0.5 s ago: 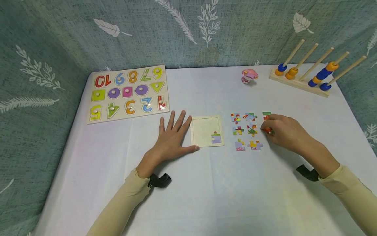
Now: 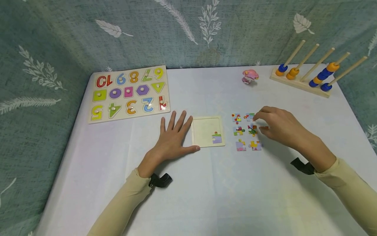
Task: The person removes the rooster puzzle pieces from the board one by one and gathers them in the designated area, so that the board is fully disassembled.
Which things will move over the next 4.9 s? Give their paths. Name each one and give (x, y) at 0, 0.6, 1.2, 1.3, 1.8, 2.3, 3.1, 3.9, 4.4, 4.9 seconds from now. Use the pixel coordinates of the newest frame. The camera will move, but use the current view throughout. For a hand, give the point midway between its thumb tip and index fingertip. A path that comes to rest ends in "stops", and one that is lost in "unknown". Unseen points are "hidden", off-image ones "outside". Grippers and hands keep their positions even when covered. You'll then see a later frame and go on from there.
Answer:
purple and green jigsaw piece: (217, 138) (217, 138) (217, 138) (217, 138) (217, 138) (216, 139) (217, 139) (218, 138) (228, 131) (242, 132)
right hand: (252, 125) (233, 126) (217, 131) (214, 133) (209, 139) (209, 140) (209, 140) (209, 138) (218, 131) (233, 132)

